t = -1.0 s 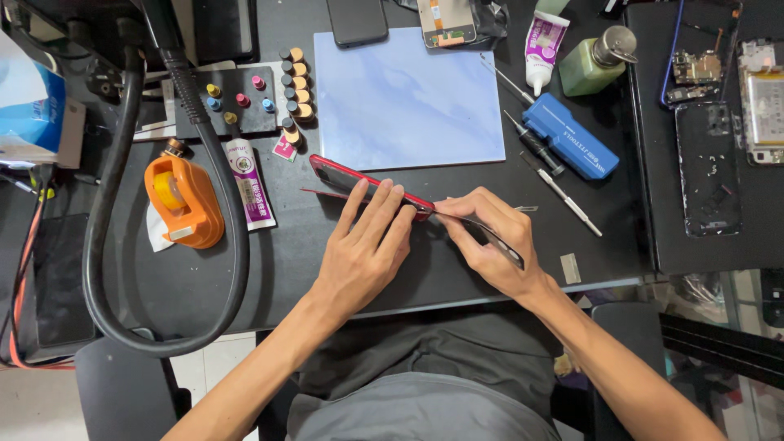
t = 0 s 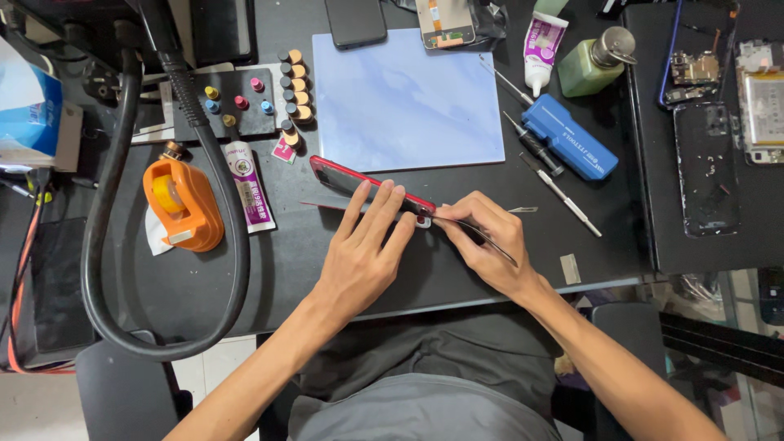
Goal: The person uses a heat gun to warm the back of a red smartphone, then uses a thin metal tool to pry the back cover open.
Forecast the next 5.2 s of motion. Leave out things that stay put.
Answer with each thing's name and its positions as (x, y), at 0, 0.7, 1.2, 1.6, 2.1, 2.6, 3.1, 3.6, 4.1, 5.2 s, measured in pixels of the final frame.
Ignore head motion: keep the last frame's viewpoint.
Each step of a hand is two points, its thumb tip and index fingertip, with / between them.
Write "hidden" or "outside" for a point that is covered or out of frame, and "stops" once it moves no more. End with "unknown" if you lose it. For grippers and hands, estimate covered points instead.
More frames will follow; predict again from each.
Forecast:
red smartphone: (371, 187) (370, 191) (371, 186) (381, 188) (404, 213) (404, 215) (415, 194) (368, 199) (372, 199) (367, 205)
red phone back cover: (364, 213) (362, 216) (359, 214) (368, 209) (401, 224) (400, 221) (401, 217) (359, 219) (362, 229) (352, 232)
thin metal pry tool with black label: (478, 233) (472, 240) (457, 239) (466, 229) (498, 207) (493, 199) (531, 198) (472, 210) (476, 238) (451, 269)
left hand: (393, 234)/(407, 212) (397, 234)/(401, 216) (384, 243)/(398, 219) (398, 232)/(411, 204) (431, 222)/(440, 188) (441, 236)/(465, 201) (456, 223)/(447, 177) (392, 221)/(380, 196) (362, 231)/(380, 222) (344, 260)/(374, 228)
right hand: (441, 221)/(443, 214) (438, 225)/(439, 215) (432, 234)/(436, 225) (434, 232)/(445, 227) (470, 238)/(469, 229) (473, 230)/(466, 218) (479, 216)/(481, 209) (415, 215)/(416, 205) (419, 224)/(424, 214) (403, 239)/(405, 232)

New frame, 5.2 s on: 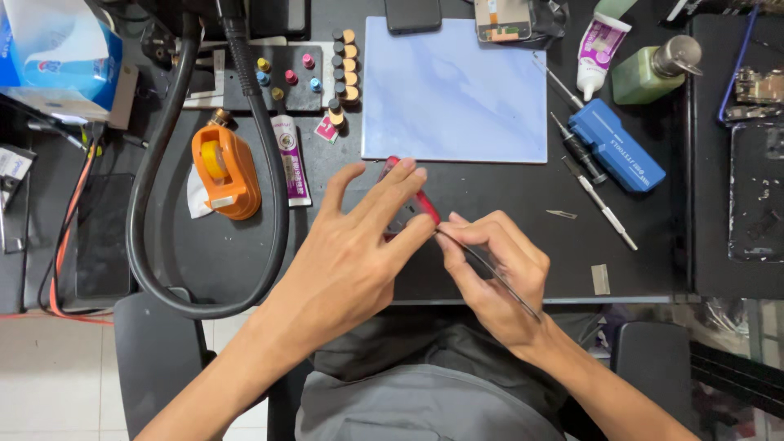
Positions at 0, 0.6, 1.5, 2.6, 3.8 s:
red smartphone: (413, 196) (393, 211) (393, 213) (392, 215) (428, 200)
red phone back cover: (394, 222) (385, 233) (381, 243) (379, 251) (541, 190)
thin metal pry tool with black label: (490, 269) (498, 293) (473, 283) (449, 270) (490, 217)
left hand: (384, 248)/(418, 220) (360, 283)/(402, 251) (360, 282)/(396, 255) (367, 286)/(410, 249) (454, 187)/(492, 155)
right hand: (443, 234)/(448, 227) (445, 262)/(453, 254) (426, 256)/(436, 248) (423, 257)/(426, 245) (559, 204)/(562, 208)

